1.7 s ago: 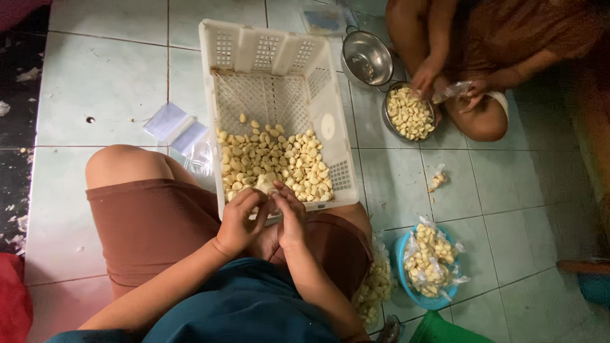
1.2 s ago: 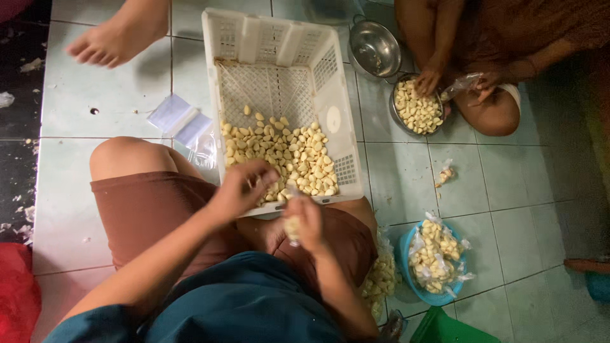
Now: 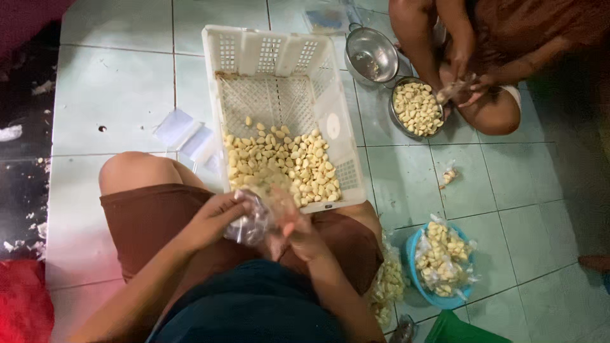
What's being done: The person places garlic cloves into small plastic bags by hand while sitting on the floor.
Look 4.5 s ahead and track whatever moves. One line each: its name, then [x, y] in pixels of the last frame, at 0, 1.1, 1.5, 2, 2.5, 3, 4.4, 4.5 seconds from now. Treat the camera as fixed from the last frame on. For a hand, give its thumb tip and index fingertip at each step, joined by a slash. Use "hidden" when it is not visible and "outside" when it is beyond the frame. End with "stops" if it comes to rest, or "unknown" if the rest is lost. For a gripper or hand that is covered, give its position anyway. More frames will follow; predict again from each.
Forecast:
small clear plastic bag: [254, 215] [269, 177] [258, 195] [268, 201] [257, 175] [258, 189] [261, 200] [261, 199]
left hand: [250, 207]/[258, 219] [264, 219]/[252, 215] [264, 218]/[270, 217] [264, 224]/[264, 225] [265, 231]/[266, 227] [279, 233]/[266, 201] [248, 203]/[244, 202] [259, 209]/[249, 204]
right hand: [274, 232]/[266, 187] [253, 231]/[267, 207] [264, 217]/[277, 191] [272, 212]/[280, 215] [263, 223]/[273, 223] [278, 209]/[283, 207] [267, 216]/[275, 205] [271, 210]/[277, 201]

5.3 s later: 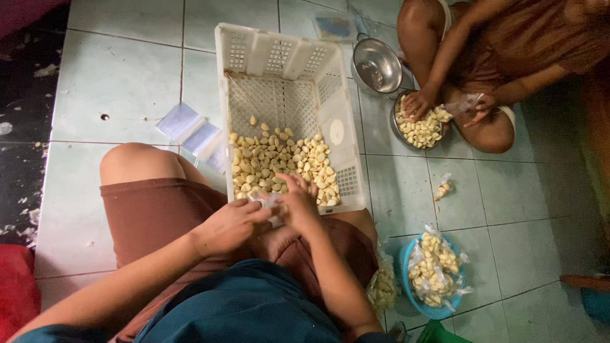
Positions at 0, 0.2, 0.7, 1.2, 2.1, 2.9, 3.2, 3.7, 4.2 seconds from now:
small clear plastic bag: [268, 206] [259, 194] [198, 169] [193, 171] [275, 172] [281, 172] [278, 175] [280, 179] [268, 187]
handful of peeled garlic cloves: hidden hidden hidden [245, 152] [297, 165] [303, 166] [300, 166] [305, 168] [287, 178]
left hand: [253, 233]/[258, 231] [245, 214]/[256, 210] [195, 200]/[200, 195] [198, 195]/[199, 193] [278, 198]/[281, 196] [285, 196]/[286, 198] [284, 199]/[286, 200] [281, 200]/[284, 200] [269, 209]/[274, 209]
right hand: [282, 219]/[279, 192] [271, 183]/[261, 176] [231, 153]/[226, 137] [235, 161]/[242, 149] [299, 161]/[294, 160] [304, 161]/[301, 161] [310, 159]/[304, 161] [321, 160]/[310, 165] [295, 171]/[288, 176]

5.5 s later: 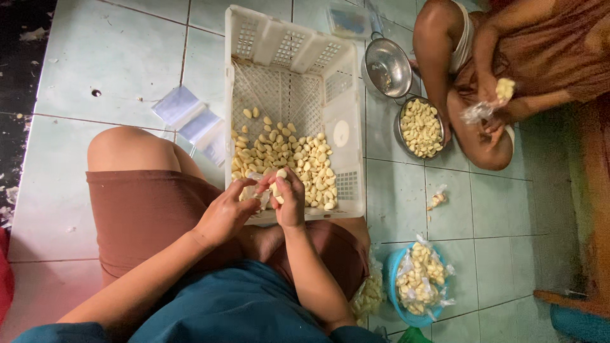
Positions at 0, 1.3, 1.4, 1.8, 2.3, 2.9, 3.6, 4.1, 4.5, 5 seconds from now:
small clear plastic bag: [253, 191] [253, 192] [254, 193] [254, 193] [265, 194] [275, 169] [256, 177] [256, 179] stops
left hand: [256, 211]/[255, 212] [257, 214]/[258, 215] [255, 214]/[255, 216] [252, 213]/[255, 216] [262, 212]/[266, 213] [274, 191]/[274, 192] [255, 201]/[257, 199] stops
right hand: [280, 180]/[272, 186] [292, 185]/[274, 190] [286, 182]/[268, 190] [269, 185]/[273, 187] [291, 182]/[275, 187] [253, 203]/[263, 178] [287, 178]/[274, 161] [270, 209]/[267, 188] [269, 188]/[271, 177] [267, 183]/[276, 164]

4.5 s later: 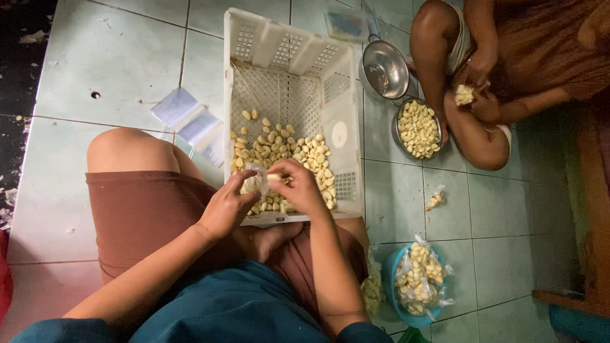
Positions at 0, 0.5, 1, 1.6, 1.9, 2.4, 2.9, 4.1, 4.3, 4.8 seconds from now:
small clear plastic bag: [253, 182] [252, 183] [282, 172] [282, 215] [243, 255] [243, 257] [255, 200] [251, 205] [243, 199] [245, 204]
left hand: [257, 203]/[258, 202] [256, 203]/[256, 201] [271, 177]/[271, 179] [289, 224]/[288, 234] [260, 249]/[263, 243] [249, 280]/[281, 263] [249, 216]/[261, 215] [247, 223]/[249, 220] [230, 197]/[234, 201] [234, 219]/[235, 213]
right hand: [266, 189]/[268, 178] [264, 184]/[274, 165] [300, 173]/[307, 179] [347, 166]/[332, 183] [243, 299]/[244, 243] [278, 266]/[280, 280] [264, 261]/[262, 265] [252, 220]/[257, 224] [241, 231]/[249, 234] [247, 223]/[244, 230]

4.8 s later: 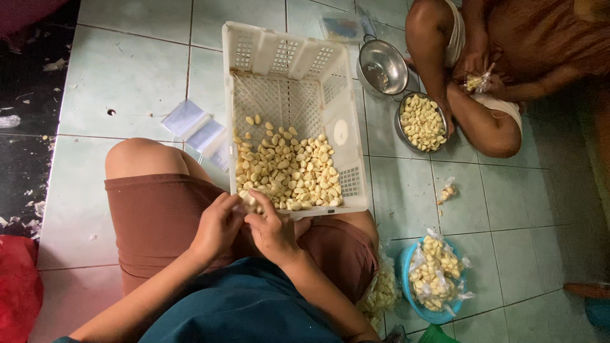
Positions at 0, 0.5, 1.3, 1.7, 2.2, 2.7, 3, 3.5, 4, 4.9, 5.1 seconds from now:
small clear plastic bag: [250, 202] [244, 200] [252, 194] [262, 226] [251, 206] [254, 207] [253, 205] [255, 201] [253, 198] [250, 213] [262, 201]
left hand: [242, 218]/[242, 212] [229, 211]/[228, 217] [251, 217]/[254, 209] [251, 230]/[255, 231] [256, 221]/[249, 217] [242, 217]/[249, 207] [241, 213]/[246, 208] [252, 208]/[250, 201] [258, 207]/[253, 197] [261, 214]/[263, 213] [267, 215]/[266, 214]
right hand: [252, 219]/[250, 226] [242, 231]/[249, 233] [257, 209]/[260, 215] [260, 216]/[263, 215] [254, 201]/[250, 200] [249, 215]/[254, 204] [251, 210]/[252, 202] [260, 204]/[258, 202] [267, 195]/[261, 192] [271, 207]/[258, 200] [269, 220]/[264, 213]

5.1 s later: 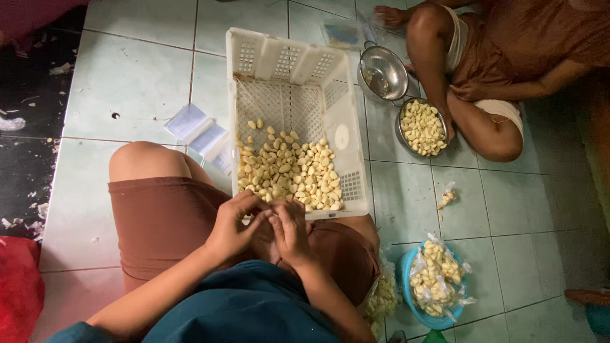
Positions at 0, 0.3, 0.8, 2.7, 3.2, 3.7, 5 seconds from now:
small clear plastic bag: [266, 203] [352, 257] [396, 288] stops
small clear plastic bag: hidden hidden hidden [187, 164] [239, 198] [237, 196] [247, 208]
left hand: [270, 217]/[268, 217] [205, 124]/[210, 118] [206, 158]/[211, 155] [156, 147]/[170, 152] [231, 178]/[225, 177] [190, 160]/[191, 157] [262, 196]/[249, 198]
right hand: [272, 222]/[267, 216] [369, 247]/[361, 242] [372, 290]/[378, 283] [296, 276]/[283, 248] [253, 228]/[249, 198] [297, 224]/[291, 222] [277, 210]/[272, 214]

